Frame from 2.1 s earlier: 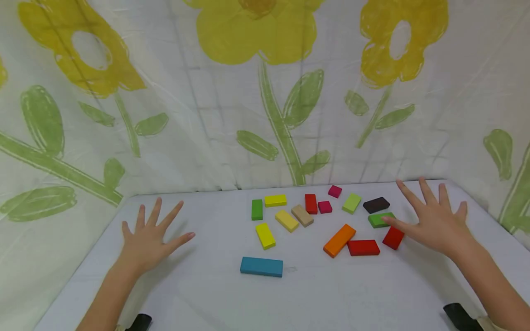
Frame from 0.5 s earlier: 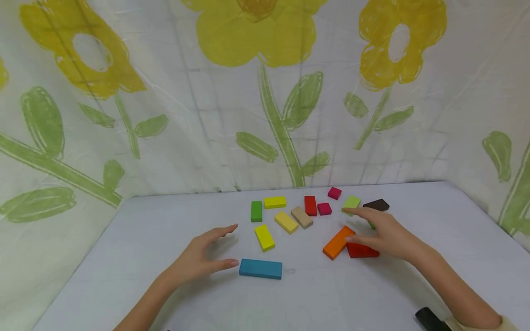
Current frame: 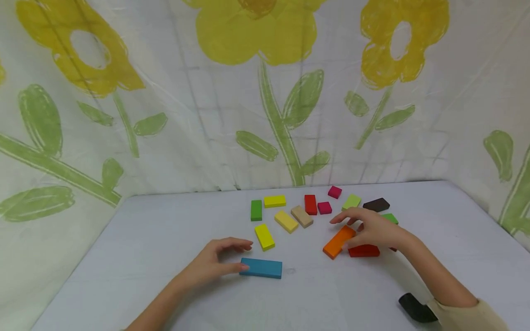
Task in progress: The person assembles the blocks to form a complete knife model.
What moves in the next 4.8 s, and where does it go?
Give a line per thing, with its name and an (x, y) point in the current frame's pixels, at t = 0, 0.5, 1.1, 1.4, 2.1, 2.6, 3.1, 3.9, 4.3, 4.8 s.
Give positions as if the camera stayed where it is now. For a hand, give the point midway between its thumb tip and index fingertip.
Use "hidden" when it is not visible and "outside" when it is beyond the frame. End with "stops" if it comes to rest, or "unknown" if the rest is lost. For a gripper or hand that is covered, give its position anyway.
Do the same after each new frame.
long blue block: (261, 268) (261, 268) (261, 268) (259, 265) (249, 248) (250, 240) (245, 239) (239, 241) stops
long orange block: (340, 241) (339, 241) (331, 241) (327, 240) (315, 242) (303, 241) (287, 238) (278, 237) stops
left hand: (246, 255) (256, 266) (261, 269) (260, 264) (248, 249) (250, 241) (245, 239) (239, 241) stops
right hand: (333, 235) (331, 243) (326, 241) (323, 241) (311, 242) (300, 241) (285, 237) (274, 237) stops

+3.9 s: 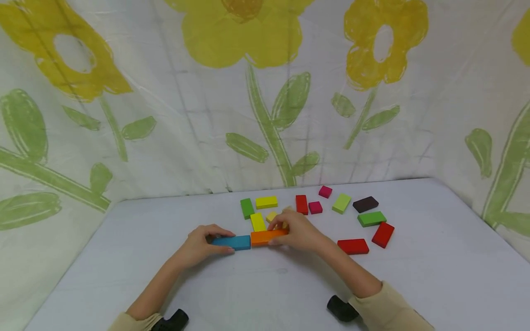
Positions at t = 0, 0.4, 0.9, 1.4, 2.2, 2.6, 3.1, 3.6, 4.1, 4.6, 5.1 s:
pale yellow block: (273, 218) (273, 218) (273, 218) (273, 218) (273, 218) (277, 220) (278, 221) (283, 219) (293, 225) (299, 231) (299, 236)
right hand: (265, 238) (264, 240) (263, 240) (264, 237) (269, 221) (270, 221) (271, 219) (279, 218) (290, 225) (295, 231) (294, 236)

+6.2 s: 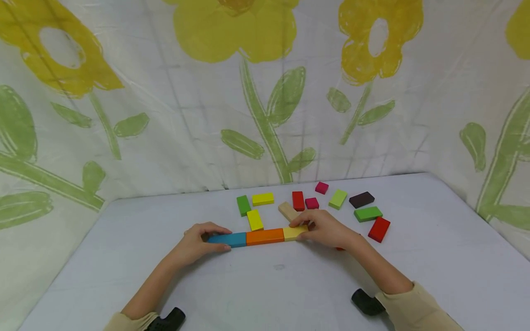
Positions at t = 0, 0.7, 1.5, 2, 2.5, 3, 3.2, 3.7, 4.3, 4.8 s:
red rectangular block: (340, 248) (340, 248) (340, 248) (346, 241) (347, 241) (343, 237) (341, 234) (330, 226) (321, 224) (319, 228)
right hand: (290, 233) (293, 229) (326, 231) (334, 239) (338, 243) (335, 240) (332, 237) (321, 227) (311, 226) (309, 230)

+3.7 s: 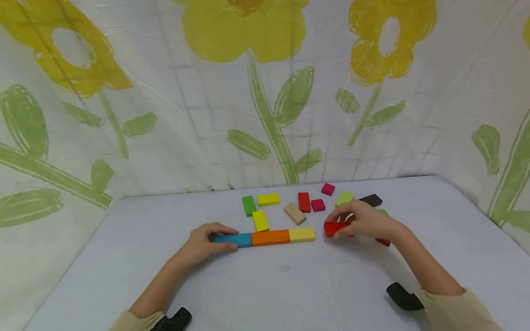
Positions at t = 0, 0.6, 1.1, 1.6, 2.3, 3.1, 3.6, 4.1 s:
red rectangular block: (338, 229) (328, 227) (327, 231) stops
right hand: (327, 229) (317, 228) (315, 232) (315, 233) (314, 233) (314, 232) (314, 232) (332, 223)

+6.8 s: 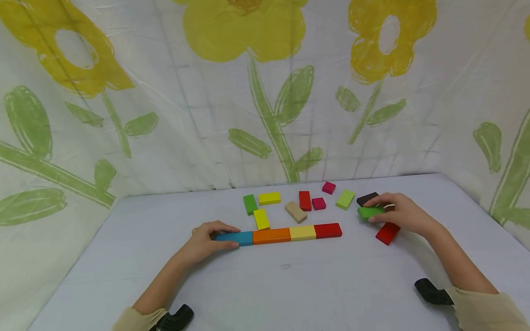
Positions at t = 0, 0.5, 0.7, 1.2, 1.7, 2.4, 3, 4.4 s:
bright green block: (371, 212) (359, 216) (356, 220) (353, 225) (353, 227) stops
right hand: (364, 214) (351, 217) (347, 221) (344, 227) (343, 229) (343, 230) (343, 230) (375, 229)

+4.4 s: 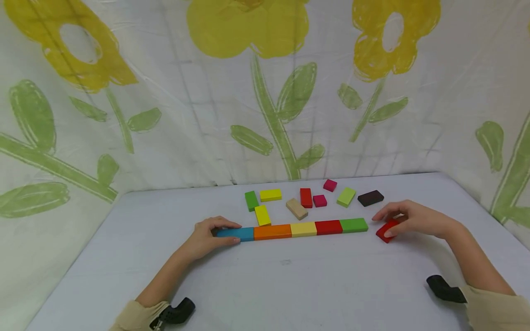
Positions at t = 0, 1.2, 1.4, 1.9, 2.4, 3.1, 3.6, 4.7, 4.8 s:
red rectangular block: (388, 230) (386, 229) (381, 228) (364, 227) (351, 227) (326, 221) (297, 216) (279, 236) (279, 238)
right hand: (376, 227) (379, 230) (374, 228) (356, 227) (340, 228) (317, 222) (288, 217) (271, 238) (270, 240)

